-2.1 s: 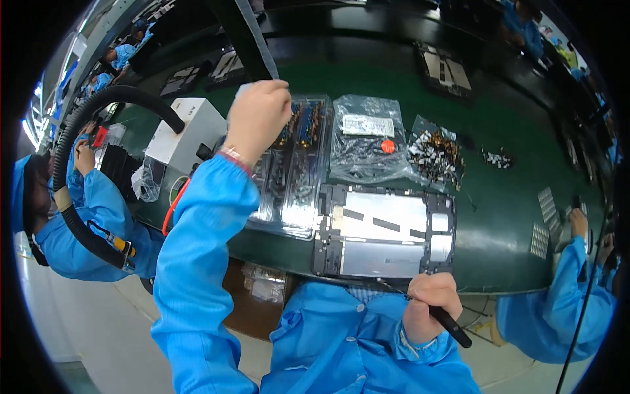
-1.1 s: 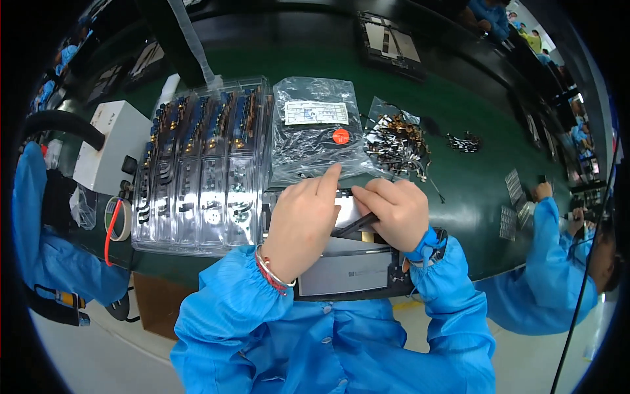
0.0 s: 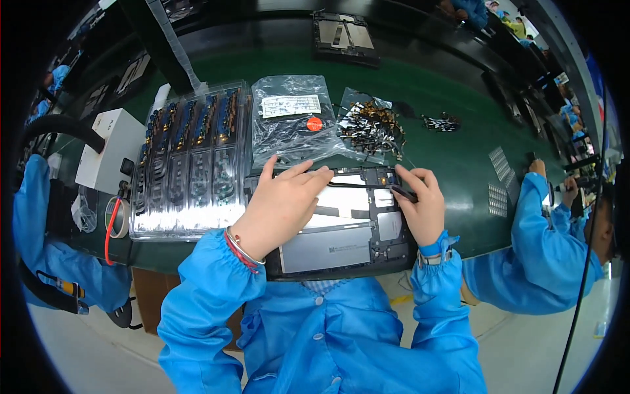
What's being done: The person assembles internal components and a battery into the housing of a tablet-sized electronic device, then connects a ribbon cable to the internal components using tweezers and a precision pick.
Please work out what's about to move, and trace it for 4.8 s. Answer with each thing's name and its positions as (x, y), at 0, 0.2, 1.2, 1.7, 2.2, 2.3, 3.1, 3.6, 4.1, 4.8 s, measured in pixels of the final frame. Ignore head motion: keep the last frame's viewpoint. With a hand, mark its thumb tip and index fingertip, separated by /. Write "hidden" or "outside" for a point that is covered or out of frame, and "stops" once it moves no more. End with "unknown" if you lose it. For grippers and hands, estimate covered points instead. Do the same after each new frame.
tablet housing with screen: (333, 223) (333, 223) (333, 223) (322, 236) (461, 245) (453, 249) (322, 231) (333, 224) (401, 45) (353, 37)
tablet housing with screen: (345, 37) (345, 37) (345, 37) (345, 37) (345, 37) (345, 37) (345, 37) (345, 37) (345, 37) (255, 44)
black tweezers: (379, 187) (381, 181) (370, 187) (349, 215) (349, 213) (349, 212) (350, 208) (418, 247) hidden hidden
left hand: (308, 196)/(326, 173) (309, 202)/(327, 177) (363, 266)/(370, 223) (326, 292)/(340, 282) (412, 300)/(427, 258) (409, 294)/(441, 266) (344, 267)/(356, 253) (272, 286)/(254, 267) (301, 312)/(310, 305) (239, 51)/(245, 57)
right hand: (398, 189)/(401, 168) (398, 185)/(399, 171) (380, 181)/(357, 159) (368, 203)/(340, 186) (451, 206)/(436, 172) (471, 205)/(450, 167) (368, 203)/(345, 177) (407, 251)/(415, 223) (454, 75)/(453, 80) (431, 133)/(425, 118)

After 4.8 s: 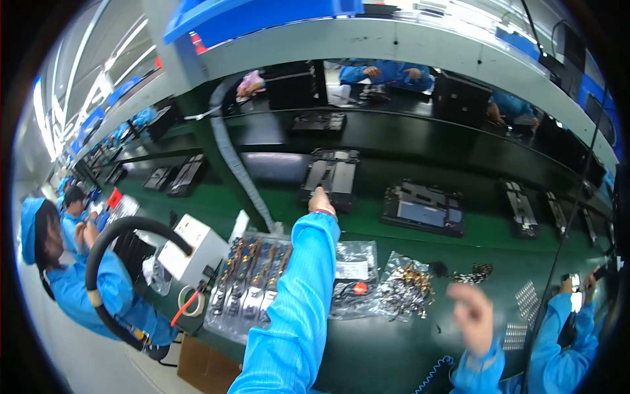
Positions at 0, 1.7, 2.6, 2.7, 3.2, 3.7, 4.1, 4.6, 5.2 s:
tablet housing with screen: (331, 177) (362, 356) stops
black tweezers: hidden (426, 379) (418, 384) (418, 386) (428, 389) (373, 318) (360, 302) (359, 304) outside
right hand: (455, 305)/(455, 289) (418, 378)/(429, 361) (417, 382)/(424, 370) (416, 383)/(421, 371) (411, 370)/(397, 364) (351, 323)/(352, 313) (346, 306)/(344, 298) (345, 308)/(345, 300) outside

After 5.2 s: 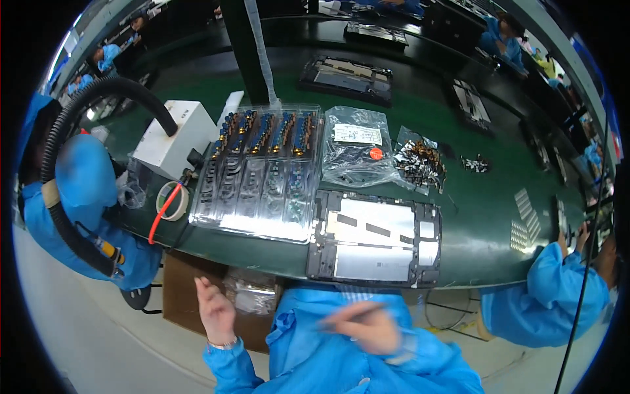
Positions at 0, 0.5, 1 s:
black tweezers: (354, 315) (159, 281) (423, 193)
left hand: (196, 282)/(202, 277) (147, 290)/(146, 274) (352, 218)/(356, 199)
right hand: (329, 321)/(319, 315) (144, 281)/(145, 283) (403, 199)/(402, 193)

